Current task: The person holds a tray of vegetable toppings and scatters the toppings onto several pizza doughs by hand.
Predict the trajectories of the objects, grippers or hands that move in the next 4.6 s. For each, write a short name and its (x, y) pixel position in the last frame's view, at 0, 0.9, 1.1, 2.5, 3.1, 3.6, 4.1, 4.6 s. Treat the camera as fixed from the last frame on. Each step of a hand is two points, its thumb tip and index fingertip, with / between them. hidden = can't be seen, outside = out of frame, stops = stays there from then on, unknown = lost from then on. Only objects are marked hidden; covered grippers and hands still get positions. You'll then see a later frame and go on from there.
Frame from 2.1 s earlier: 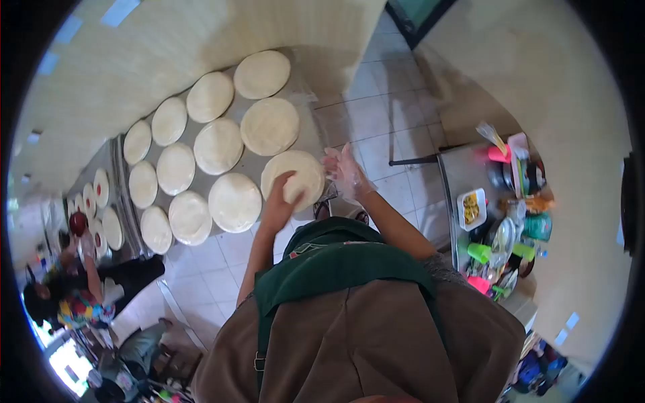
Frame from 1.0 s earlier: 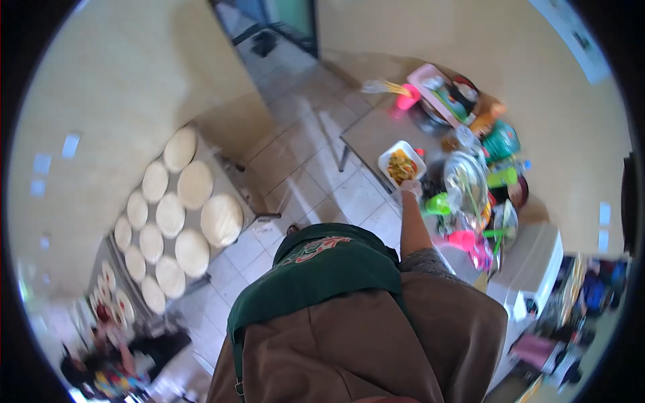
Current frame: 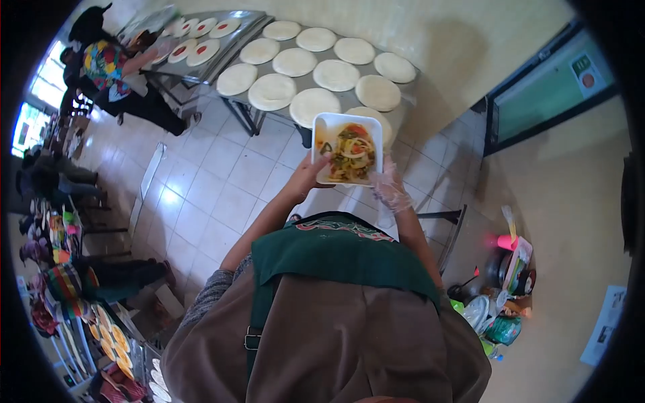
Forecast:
white tray of vegetable toppings: (347, 150) (283, 109) (299, 91) (354, 53) (359, 48) (353, 51) stops
orange-red pepper piece: hidden hidden hidden hidden hidden (383, 67) (379, 81) (385, 82)
left hand: (326, 154)/(328, 149) (262, 109)/(274, 111) (278, 88)/(287, 92) (342, 48)/(344, 55) (350, 43)/(352, 49) (342, 46)/(343, 53) stops
right hand: (369, 171)/(374, 157) (293, 93)/(293, 90) (308, 75)/(308, 70) (385, 60)/(385, 62) (367, 49)/(367, 48) (381, 59)/(382, 63) (377, 76)/(379, 76) (387, 68)/(387, 69)

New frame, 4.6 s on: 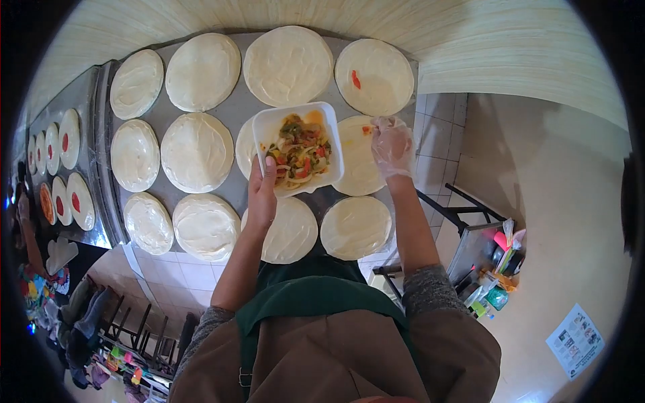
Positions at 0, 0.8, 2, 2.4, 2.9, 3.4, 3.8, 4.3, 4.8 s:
white tray of vegetable toppings: (297, 149) (332, 160) (336, 136) (332, 134) (348, 140) (348, 137) stops
small green pepper strip: hidden (363, 136) (397, 101) (381, 93) stops
left hand: (268, 157)/(275, 146) (307, 164)/(311, 154) (311, 140)/(315, 136) (306, 138)/(310, 133) (326, 141)/(328, 134) (325, 138)/(328, 137) stops
right hand: (378, 128)/(377, 124) (366, 144)/(359, 141) (406, 103)/(399, 101) (387, 101)/(386, 99) (372, 121)/(369, 115) (411, 88)/(409, 84) (409, 81)/(412, 77) (397, 56)/(396, 53) (398, 60)/(395, 57)

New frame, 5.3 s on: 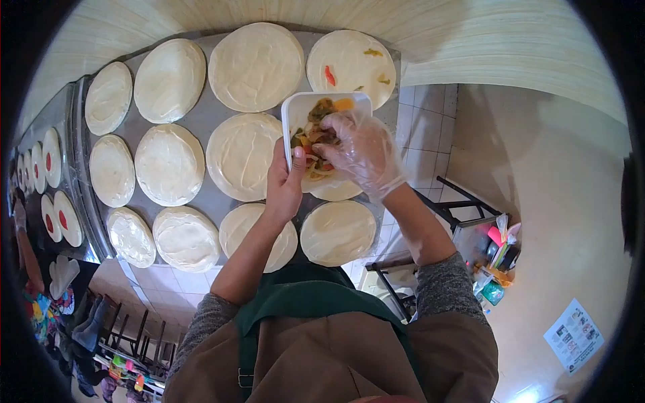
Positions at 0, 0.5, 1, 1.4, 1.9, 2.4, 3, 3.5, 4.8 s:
white tray of vegetable toppings: (322, 138) (332, 145) (333, 144) (318, 141) (306, 139) (315, 142) (310, 140) (298, 143) (295, 147)
olive-brown pepper strip: hidden hidden hidden hidden hidden (343, 114) (346, 102) (355, 62) (355, 71)
left hand: (300, 148)/(304, 135) (307, 151)/(313, 139) (304, 148)/(312, 140) (289, 147)/(297, 141) (281, 146)/(288, 138) (288, 148)/(297, 140) (281, 146)/(290, 141) (271, 149)/(282, 146) (267, 155)/(276, 147)
right hand: (330, 138)/(333, 129) (354, 129)/(353, 118) (358, 116)/(351, 114) (346, 36)/(345, 39) (316, 122)/(315, 109) (350, 115)/(341, 106) (362, 103)/(353, 95) (355, 65)/(354, 60) (370, 67)/(376, 62)

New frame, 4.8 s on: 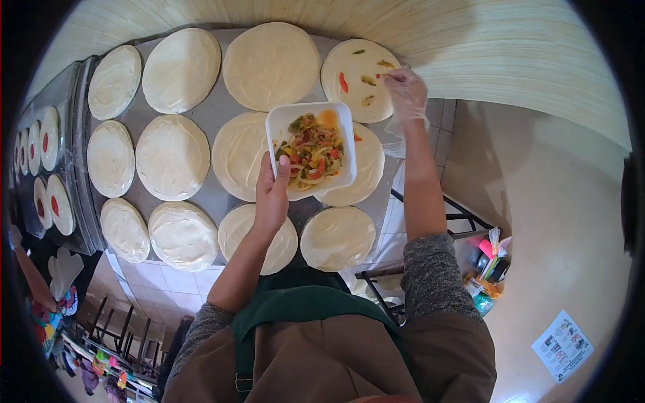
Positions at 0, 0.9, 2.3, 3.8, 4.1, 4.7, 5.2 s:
white tray of vegetable toppings: (311, 149) (328, 162) (256, 186) (255, 193) (269, 198) (285, 205) (282, 201)
left hand: (284, 155)/(291, 148) (302, 169)/(308, 161) (224, 208)/(230, 192) (223, 216)/(229, 198) (241, 216)/(245, 196) (254, 224)/(259, 204) (250, 216)/(256, 197)
right hand: (384, 78)/(389, 74) (355, 156)/(349, 140) (326, 182)/(326, 178) (328, 202)/(335, 181) (285, 221)/(280, 206) (270, 236)/(272, 228) (365, 193)/(364, 183)

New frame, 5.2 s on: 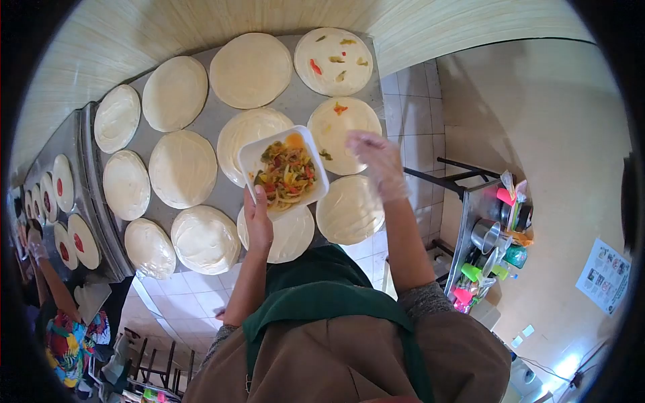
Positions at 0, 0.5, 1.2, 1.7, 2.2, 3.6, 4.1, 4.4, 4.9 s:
white tray of vegetable toppings: (283, 171) (273, 165) (301, 166) (315, 178) (276, 182) (303, 175) (325, 173) (330, 172) (305, 165)
yellow-orange pepper piece: hidden hidden hidden (324, 169) (356, 159) hidden hidden hidden (354, 162)
thin red pepper strip: hidden hidden hidden hidden hidden hidden hidden (351, 170) (376, 150)
left hand: (257, 188)/(260, 175) (248, 184)/(251, 173) (279, 180)/(283, 168) (291, 190)/(294, 173) (250, 201)/(249, 188) (281, 191)/(282, 176) (298, 188)/(303, 177) (305, 184)/(306, 167) (277, 179)/(275, 166)
right hand: (352, 142)/(350, 136) (352, 131)/(352, 125) (302, 173)/(299, 162) (329, 171)/(325, 158) (359, 162)/(358, 157) (319, 186)/(318, 174) (318, 194)/(319, 185) (353, 179)/(347, 170) (382, 152)/(377, 152)

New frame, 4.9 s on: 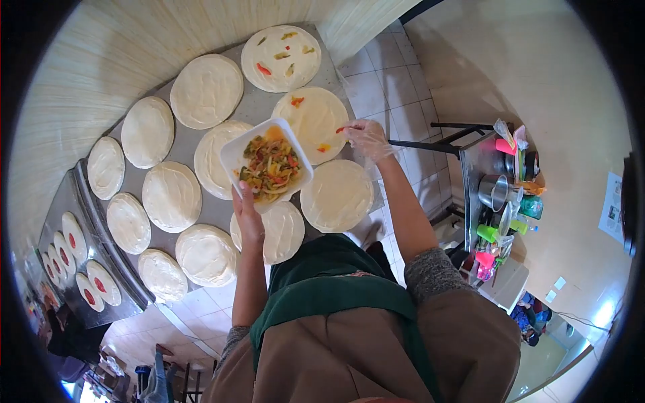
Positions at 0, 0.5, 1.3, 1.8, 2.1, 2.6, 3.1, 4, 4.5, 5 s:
white tray of vegetable toppings: (266, 164) (234, 167) (245, 163) (251, 169) (244, 178) (250, 181) (276, 196) (296, 276) (299, 257) (267, 244)
left hand: (241, 184)/(242, 172) (211, 192)/(217, 180) (220, 187)/(227, 174) (229, 190)/(235, 175) (221, 201)/(227, 187) (226, 204)/(232, 191) (248, 223)/(258, 204) (265, 288)/(276, 265) (269, 269)/(280, 247) (240, 262)/(248, 243)
right hand: (346, 130)/(343, 132) (342, 116)/(345, 113) (318, 111)/(319, 106) (271, 179)/(263, 174) (309, 131)/(305, 127) (304, 127)/(304, 126) (256, 229)/(256, 219) (296, 266)/(299, 247) (313, 255)/(308, 238) (333, 185)/(332, 179)

